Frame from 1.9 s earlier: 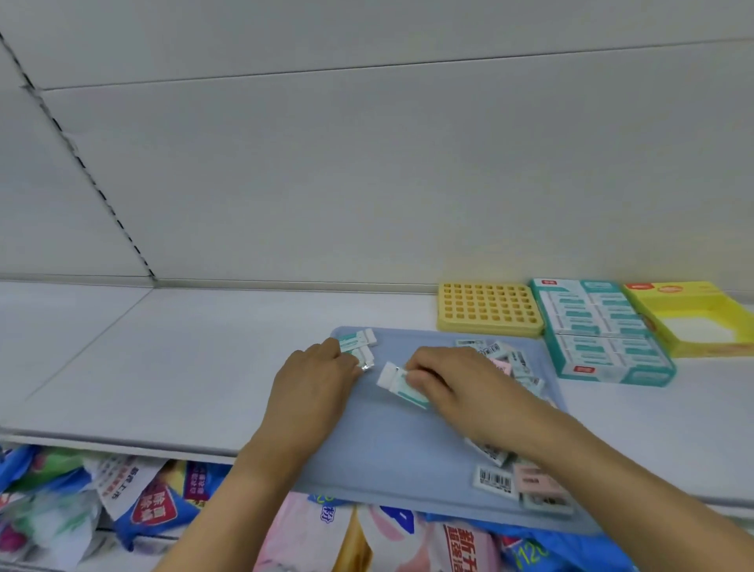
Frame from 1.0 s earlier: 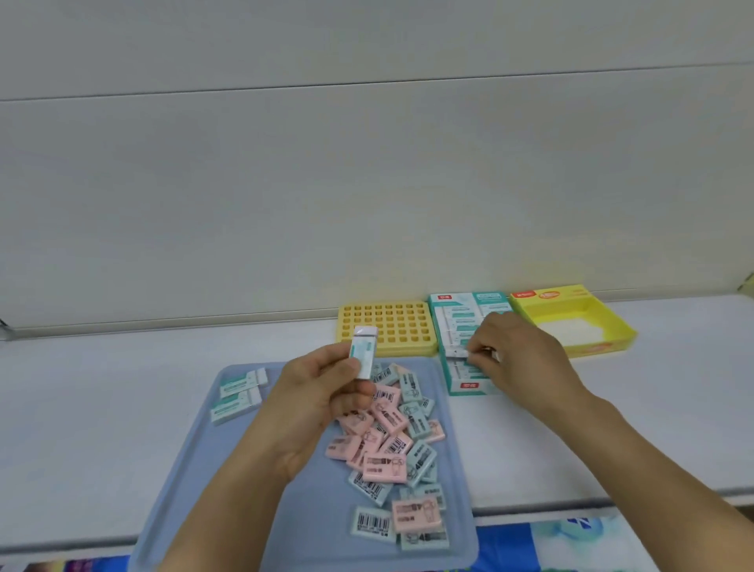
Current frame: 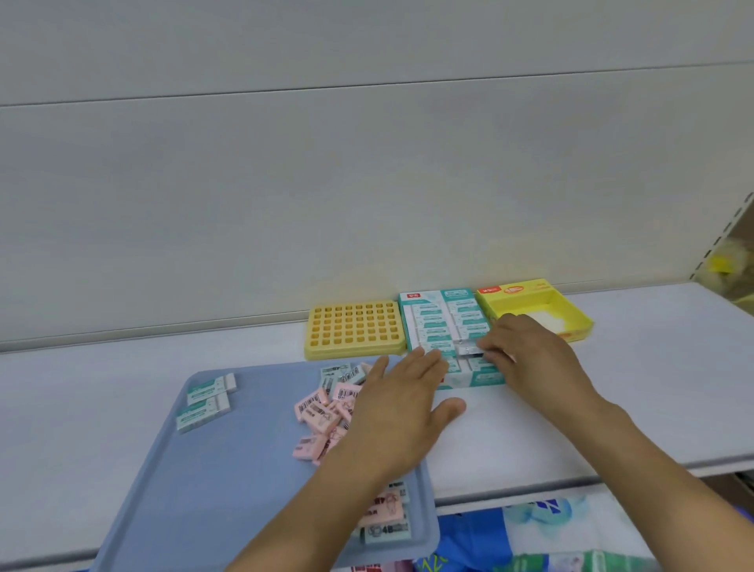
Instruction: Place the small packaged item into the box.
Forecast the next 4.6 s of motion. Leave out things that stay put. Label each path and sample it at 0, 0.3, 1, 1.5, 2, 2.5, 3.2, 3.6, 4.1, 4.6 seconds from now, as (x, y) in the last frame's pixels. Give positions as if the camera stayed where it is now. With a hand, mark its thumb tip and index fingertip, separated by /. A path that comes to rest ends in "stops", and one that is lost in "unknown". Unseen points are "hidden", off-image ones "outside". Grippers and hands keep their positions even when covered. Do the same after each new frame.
white and teal eraser: (211, 388) (211, 388) (215, 401) (223, 405) (379, 320) (435, 354) hidden hidden hidden hidden
white and teal eraser: (203, 412) (203, 412) (210, 451) (181, 416) (278, 374) (324, 354) (372, 347) (497, 325) (485, 361) (490, 357)
left hand: (460, 395)/(446, 348) (432, 371)/(428, 330) (241, 427)/(215, 402) (220, 395)/(221, 400) (293, 350)/(302, 350) (321, 342)/(332, 327) (329, 301)/(382, 317) (447, 366)/(443, 322) (441, 373)/(447, 337) (462, 379)/(463, 329)
right hand: (491, 351)/(483, 352) (499, 351)/(476, 343) (300, 390)/(288, 373) (212, 427)/(225, 385) (396, 321)/(385, 315) (448, 348)/(442, 349) (396, 341)/(397, 334) (498, 335)/(500, 329) (495, 363)/(478, 357) (511, 350)/(499, 313)

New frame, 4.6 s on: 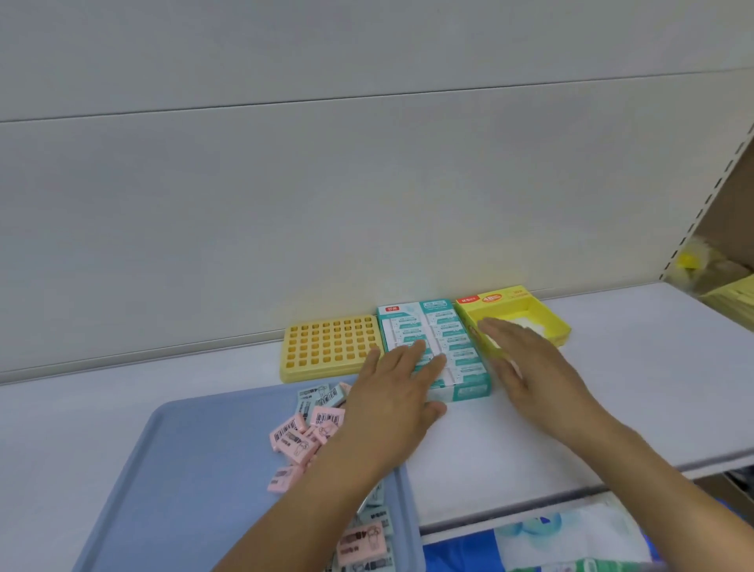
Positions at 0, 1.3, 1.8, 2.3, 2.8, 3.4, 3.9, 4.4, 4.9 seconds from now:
teal eraser box: (434, 347) (533, 333) stops
yellow cardboard box: (515, 317) (448, 352) (453, 369) (453, 369) (453, 369) (447, 364) (446, 380) (452, 388) (438, 384)
blue wrapped eraser: hidden hidden (342, 395) (365, 367) (454, 319) (462, 313) (466, 337) (410, 357) (403, 357)
pink wrapped eraser: hidden hidden hidden (334, 413) (357, 370) (405, 383) (388, 376) (393, 392) (390, 392)
left hand: (444, 394)/(442, 342) (320, 382)/(321, 348) (321, 407)/(332, 395) (324, 411)/(323, 405) (349, 357)/(352, 362) (414, 373)/(418, 366) (363, 374)/(399, 356) (388, 383)/(413, 372) (371, 388)/(412, 367)
right hand: (492, 362)/(477, 324) (434, 378)/(415, 372) (337, 392)/(367, 397) (357, 359)/(378, 375) (452, 309)/(464, 321) (460, 309)/(478, 317) (463, 332)/(484, 337) (418, 346)/(408, 348) (411, 339)/(407, 343)

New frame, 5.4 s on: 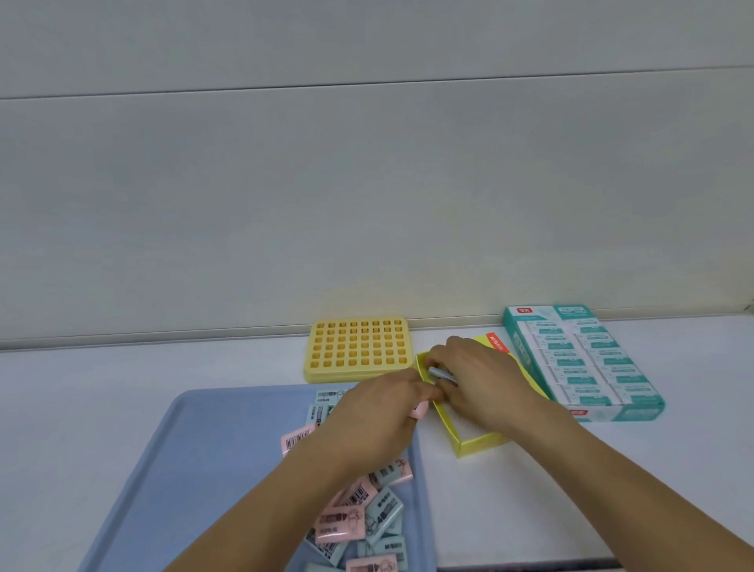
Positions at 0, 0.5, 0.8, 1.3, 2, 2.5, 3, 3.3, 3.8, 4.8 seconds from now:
yellow cardboard box: (477, 399) (481, 414) (476, 413) (477, 412) (478, 400) (478, 400) (478, 400) (478, 400) (474, 393) (456, 405)
pink wrapped eraser: (421, 409) (420, 412) (419, 412) (418, 410) (421, 355) (433, 342) (451, 296) (469, 298) (455, 357) (454, 359)
left hand: (412, 397)/(446, 393) (404, 401)/(444, 384) (404, 401)/(443, 384) (409, 399)/(446, 383) (418, 379)/(413, 324) (410, 334)/(430, 357) (440, 312)/(441, 318) (444, 323)/(442, 310) (427, 356)/(428, 344) (415, 330)/(413, 293)
right hand: (436, 373)/(430, 365) (453, 370)/(446, 350) (452, 371)/(437, 362) (439, 356)/(443, 364) (437, 349)/(431, 342) (444, 345)/(439, 343) (450, 297)/(453, 305) (459, 306)/(467, 305) (452, 349)/(449, 344) (452, 350)/(447, 348)

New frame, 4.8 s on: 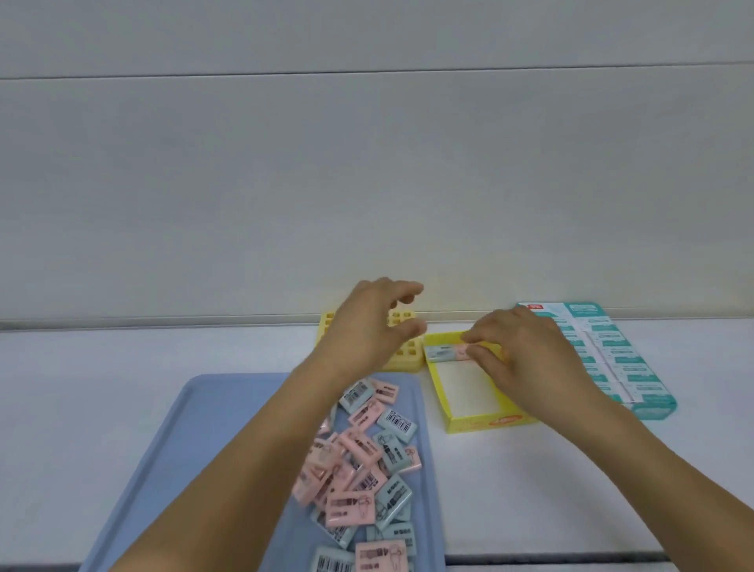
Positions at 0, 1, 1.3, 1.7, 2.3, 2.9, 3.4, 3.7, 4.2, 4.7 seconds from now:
blue wrapped eraser: hidden (417, 349) (426, 345) (424, 328) (450, 347) (446, 364) stops
blue wrapped eraser: hidden (361, 375) (377, 350) (376, 340) (376, 340) (384, 347) (392, 353) (404, 343) (434, 341) (456, 371)
left hand: (426, 321)/(425, 285) (386, 344)/(387, 350) (426, 362)/(424, 334) (416, 333)/(414, 335) (409, 333)/(413, 339) (445, 378)/(429, 359) (375, 299)/(415, 327) (364, 284)/(435, 315) (414, 338)/(424, 334) (444, 367)/(413, 331)
right hand: (463, 342)/(457, 340) (418, 366)/(423, 356) (438, 338)/(438, 317) (431, 341)/(422, 321) (448, 360)/(449, 338) (459, 361)/(443, 350) (450, 352)/(451, 363) (395, 358)/(388, 325) (438, 335)/(435, 316) (452, 367)/(450, 356)

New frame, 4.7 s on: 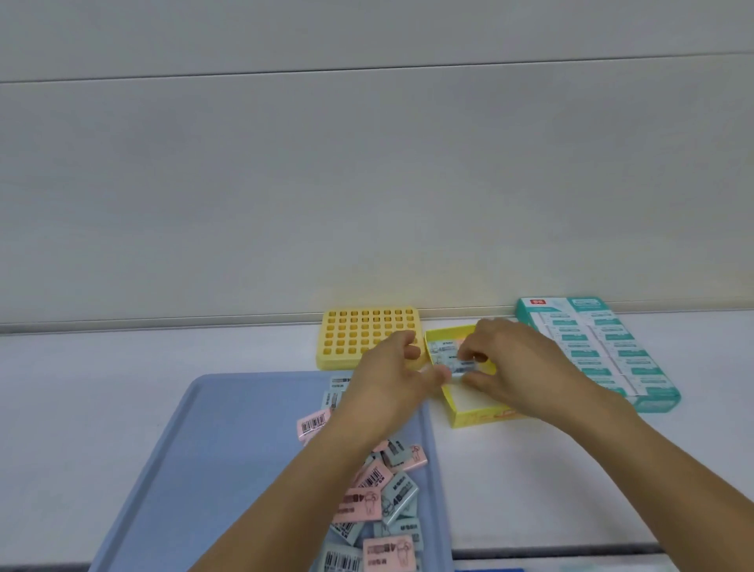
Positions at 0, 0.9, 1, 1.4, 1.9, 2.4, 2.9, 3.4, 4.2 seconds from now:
blue wrapped eraser: hidden (344, 384) (344, 384) (345, 367) (380, 334) (458, 381) (455, 388) stops
blue wrapped eraser: hidden hidden hidden (301, 388) (352, 381) (405, 374) (409, 381) (394, 368) (415, 338)
left hand: (449, 363)/(417, 327) (348, 386)/(306, 397) (356, 394)/(313, 399) (300, 361)/(309, 352) (382, 335)/(381, 334) (454, 386)/(433, 354) (457, 395)/(436, 354) (366, 303)/(406, 329) (416, 331)/(420, 327)
right hand: (456, 363)/(454, 352) (369, 360)/(372, 367) (353, 372)/(369, 377) (354, 367)/(366, 371) (400, 322)/(392, 319) (467, 369)/(466, 376) (452, 389)/(454, 368) (437, 364)/(452, 365) (434, 330)/(428, 325)

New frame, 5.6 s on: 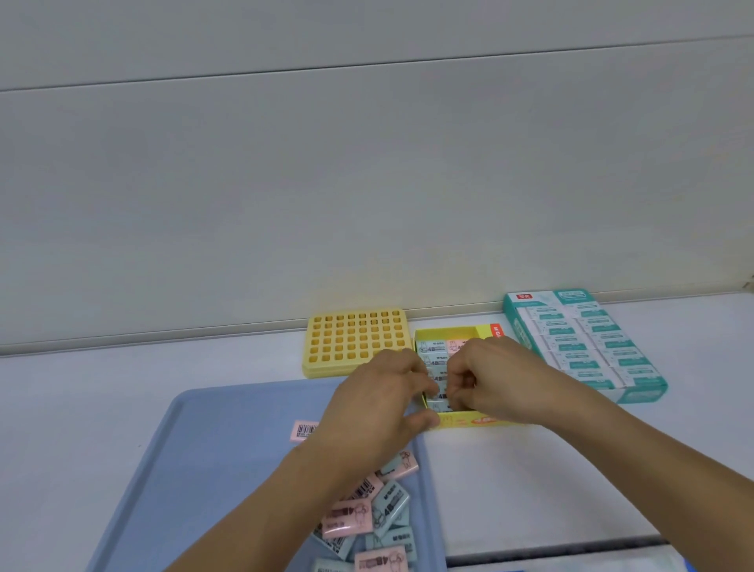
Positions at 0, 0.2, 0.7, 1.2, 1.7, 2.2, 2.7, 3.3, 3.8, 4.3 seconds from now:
blue wrapped eraser: (385, 455) (385, 455) (385, 455) (372, 436) (460, 344) (429, 342) stops
pink wrapped eraser: (358, 421) (358, 421) (358, 421) (354, 418) (381, 358) (417, 373) (400, 357) (442, 287) (460, 350) (455, 350)
left hand: (444, 407)/(444, 376) (441, 406)/(442, 383) (339, 403)/(348, 397) (366, 423)/(350, 421) (387, 360)/(391, 343) (421, 379)/(418, 349) (400, 366)/(391, 326) (456, 309)/(439, 309) (452, 380)/(441, 352) (451, 378)/(440, 350)
right hand: (448, 392)/(451, 398) (449, 386)/(455, 390) (401, 389)/(404, 395) (376, 441)/(394, 436) (466, 340)/(466, 343) (434, 332)/(434, 336) (405, 365)/(385, 344) (435, 292)/(435, 297) (460, 350)/(455, 339) (458, 346)/(450, 344)

